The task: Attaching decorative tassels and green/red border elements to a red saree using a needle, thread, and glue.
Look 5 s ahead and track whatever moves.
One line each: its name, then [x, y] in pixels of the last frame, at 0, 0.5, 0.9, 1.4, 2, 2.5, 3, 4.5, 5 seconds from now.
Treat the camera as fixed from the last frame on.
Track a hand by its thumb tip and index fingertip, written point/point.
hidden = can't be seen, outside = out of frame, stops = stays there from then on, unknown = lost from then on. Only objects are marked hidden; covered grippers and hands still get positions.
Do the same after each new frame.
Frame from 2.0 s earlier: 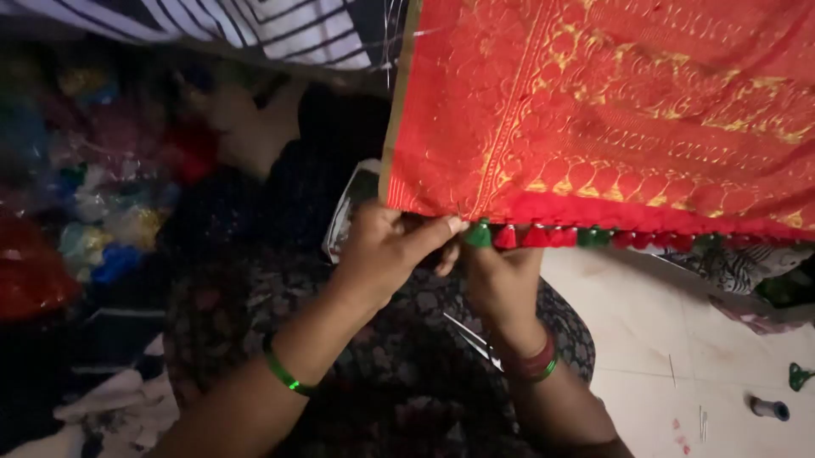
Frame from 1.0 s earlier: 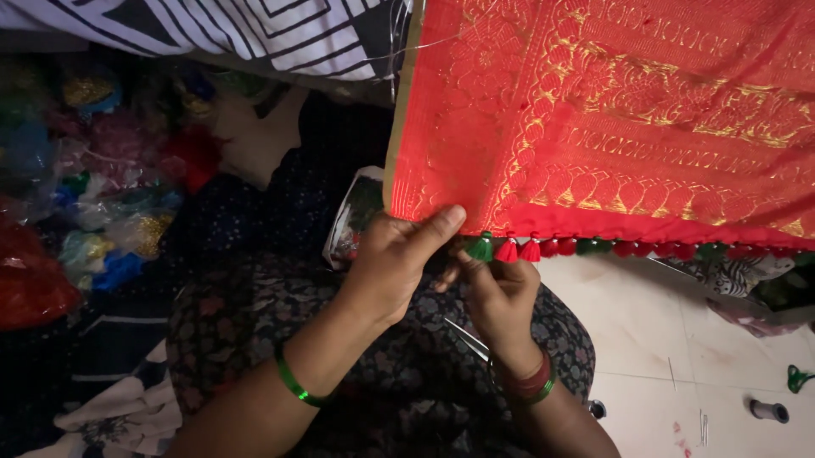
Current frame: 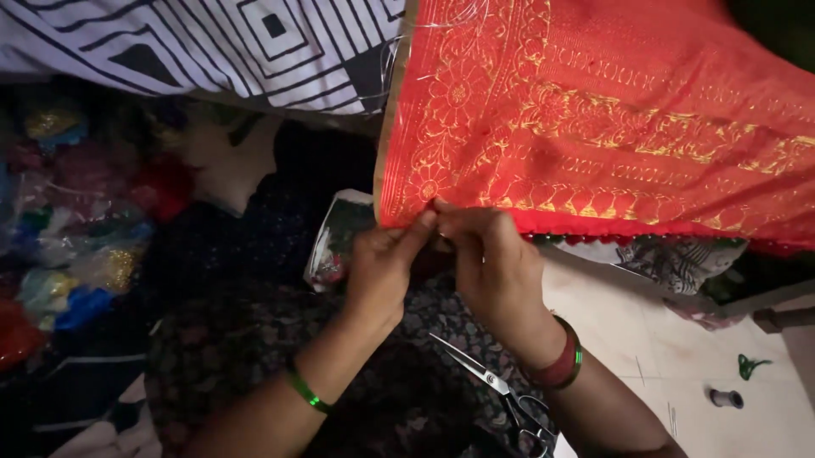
red saree with gold pattern: [586, 130] [620, 131] [636, 161] [627, 158] [588, 164] [592, 164] [584, 158] [559, 175] [563, 159]
sewing needle: hidden hidden [501, 215] [498, 212] [494, 208] [507, 202] [495, 205] hidden [386, 365]
bundle of green thread: hidden hidden hidden hidden [453, 243] [460, 232] [468, 229] hidden [418, 241]
left hand: [428, 221]/[443, 228] [437, 225]/[441, 223] [450, 227]/[456, 216] [433, 228]/[432, 253] [443, 219]/[454, 225] [441, 223]/[450, 236] [450, 212]/[463, 204] [425, 233]/[429, 225] [414, 235]/[421, 234]
right hand: [451, 225]/[459, 220] [485, 196]/[496, 197] [503, 192]/[512, 194] [490, 208]/[502, 209] [492, 191]/[497, 199] [508, 185]/[509, 190] [509, 182]/[526, 186] unknown

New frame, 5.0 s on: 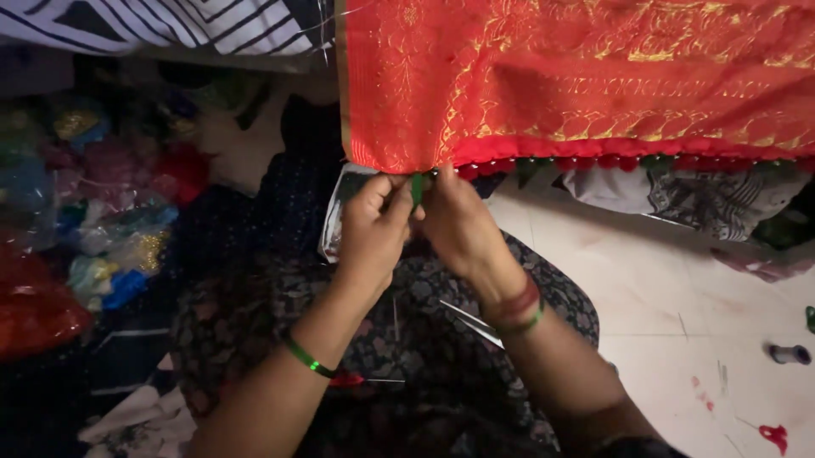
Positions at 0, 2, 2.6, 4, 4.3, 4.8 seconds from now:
red saree with gold pattern: [567, 79] [493, 119] [595, 91] [577, 97] [576, 58] [582, 39]
bundle of green thread: [416, 191] [390, 220] [421, 203] [427, 226] [427, 187] [429, 204]
turquoise comb: hidden outside [565, 306] [473, 362] [535, 375] [535, 375]
left hand: [412, 186]/[420, 184] [379, 164]/[384, 139] [428, 165]/[430, 150] [434, 194]/[438, 193] [425, 209]/[433, 211] [433, 181]/[441, 181]
right hand: [448, 172]/[415, 177] outside [596, 314]/[583, 293] [488, 362]/[471, 327] [451, 181]/[432, 189] [431, 204]/[436, 191]

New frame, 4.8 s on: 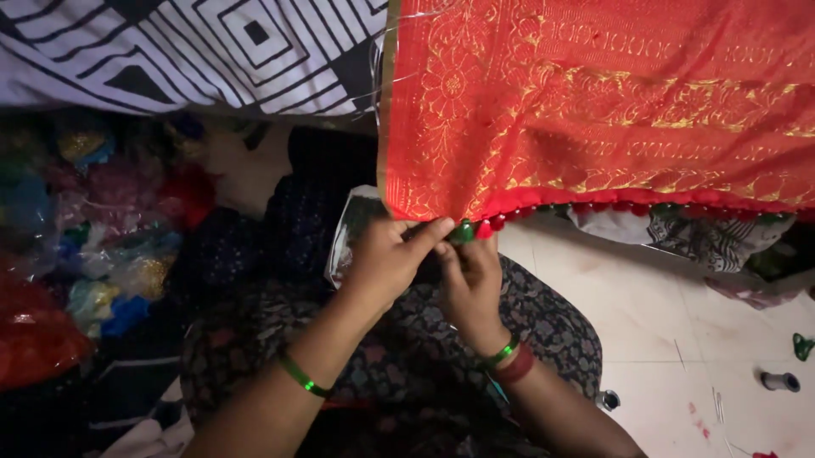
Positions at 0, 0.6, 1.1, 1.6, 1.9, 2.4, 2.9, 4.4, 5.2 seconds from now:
red saree with gold pattern: [588, 104] [625, 127] [616, 126] [622, 120] [614, 112] [655, 126] [611, 139] [619, 144] [575, 143]
bundle of green thread: [439, 247] [449, 258] [457, 275] hidden hidden hidden [456, 253] hidden hidden
thin silver thread strand: hidden hidden hidden [418, 85] [413, 75] [460, 137] [482, 284] [433, 297] [468, 294]
left hand: [445, 226]/[451, 225] [443, 244]/[446, 246] [447, 237]/[453, 226] [449, 244]/[455, 234] [452, 238]/[455, 230] [443, 238]/[446, 237] [440, 237]/[441, 236] [452, 244]/[458, 249] [447, 233]/[457, 240]
right hand: [440, 246]/[445, 234] [454, 253]/[439, 248] [471, 300]/[491, 290] [479, 87]/[475, 72] [438, 131]/[417, 107] [445, 247]/[431, 214] [581, 304]/[576, 298] [466, 315]/[482, 308] [517, 315]/[526, 282]

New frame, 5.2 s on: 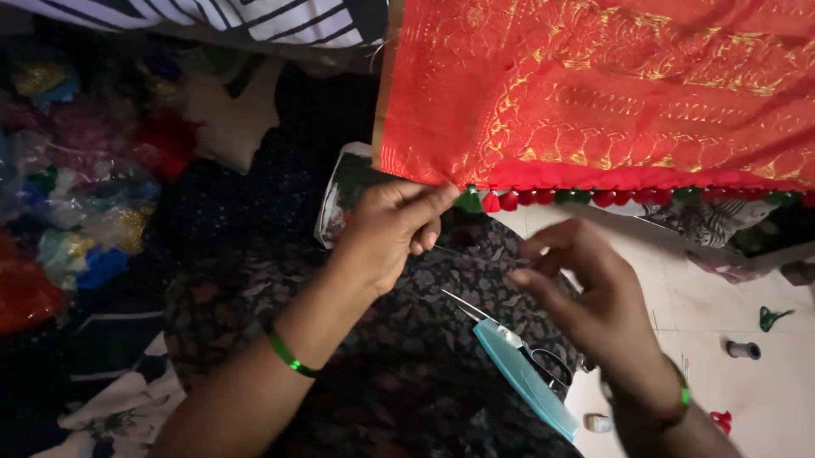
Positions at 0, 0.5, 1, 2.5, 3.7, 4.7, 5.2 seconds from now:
red saree with gold pattern: [592, 95] [624, 70] [655, 53] [606, 87] [626, 72] [623, 84] [638, 74]
bundle of green thread: hidden hidden hidden [449, 203] hidden [467, 208] [457, 217]
left hand: [446, 190]/[455, 199] [467, 214]/[467, 194] [454, 195]/[456, 188] [437, 196]/[434, 189] [441, 199]/[435, 193] [444, 206]/[448, 199] [441, 203]/[432, 190]
right hand: [516, 279]/[528, 246] [507, 199]/[492, 187] [455, 185]/[436, 171] [457, 214]/[449, 203] [465, 200]/[457, 188] [483, 225]/[495, 207] [463, 191]/[433, 164]

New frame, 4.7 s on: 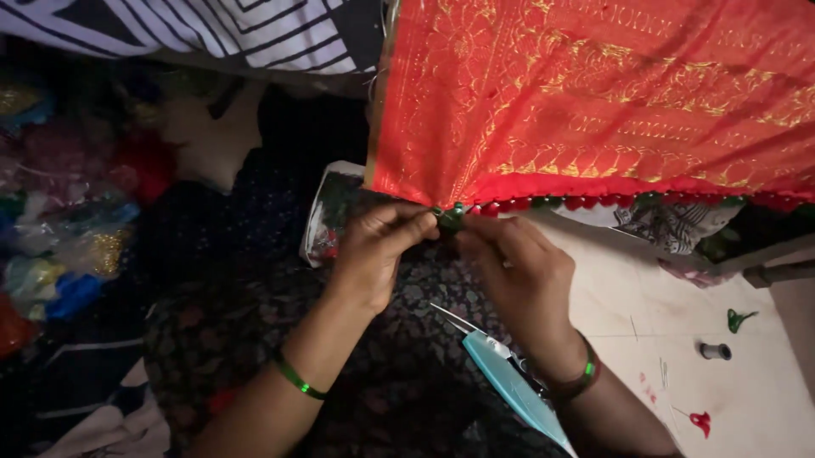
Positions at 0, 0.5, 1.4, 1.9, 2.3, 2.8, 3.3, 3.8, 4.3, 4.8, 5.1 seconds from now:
red saree with gold pattern: [586, 102] [598, 93] [599, 110] [577, 123] [568, 130] [559, 131] [562, 126] [558, 124] [581, 123] [602, 137] [595, 135]
bundle of green thread: [447, 221] [438, 231] [422, 247] [435, 229] [407, 213] [428, 222] [419, 226] [420, 227] hidden hidden hidden
thin silver thread strand: hidden hidden [434, 235] [435, 223] [433, 235] [429, 219] [424, 230] [425, 211] hidden hidden hidden
left hand: [425, 221]/[428, 214] [422, 218]/[412, 206] [413, 219]/[418, 220] [423, 224]/[422, 218] [421, 212]/[413, 207] [420, 223]/[421, 214] [413, 211]/[404, 205] [413, 212]/[403, 207] [434, 233]/[431, 224] [425, 236]/[427, 226] [427, 227]/[422, 220]
right hand: [464, 238]/[474, 220] [442, 206]/[413, 182] [466, 271]/[465, 263] [441, 240]/[434, 231] [455, 251]/[455, 235] [441, 229]/[431, 221] [445, 215]/[436, 214] [440, 215]/[437, 216] [455, 242]/[459, 229] [464, 245]/[451, 213] [453, 238]/[446, 211]

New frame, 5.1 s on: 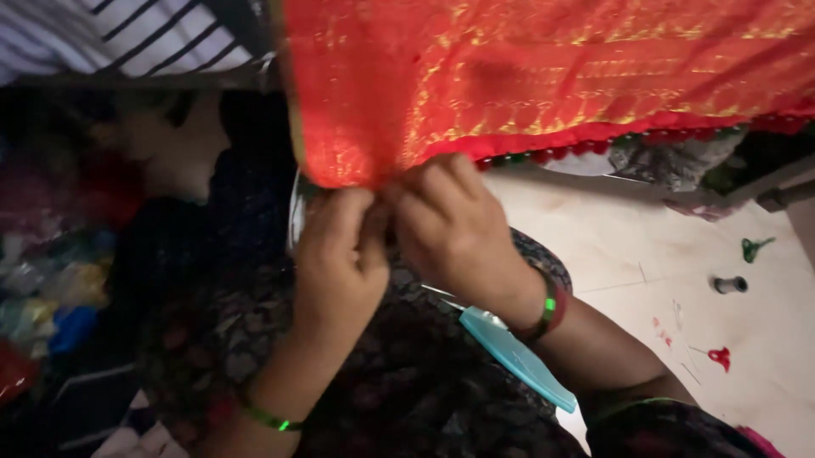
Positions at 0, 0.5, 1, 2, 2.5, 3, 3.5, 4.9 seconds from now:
red saree with gold pattern: [535, 74] [503, 84] [500, 80] [492, 77] [497, 77] [486, 79] [494, 82] [527, 69]
bundle of green thread: hidden hidden [376, 212] [391, 207] [390, 213] [389, 220] [388, 229] [368, 206]
thin silver thread strand: hidden [392, 213] [391, 208] [396, 213] [398, 214] [400, 215] [402, 216] [364, 230]
left hand: [375, 208]/[368, 201] [392, 232]/[386, 227] [394, 243]/[387, 227] [358, 196]/[356, 203] [380, 207]/[373, 206] [372, 218]/[360, 211] [369, 211]/[365, 211] [354, 218]/[351, 215]
right hand: [401, 216]/[382, 189] [414, 199]/[406, 191] [402, 226]/[404, 217] [427, 232]/[406, 213] [403, 207]/[395, 168] [408, 209]/[395, 198] [441, 225]/[449, 228] [459, 292]/[466, 291]

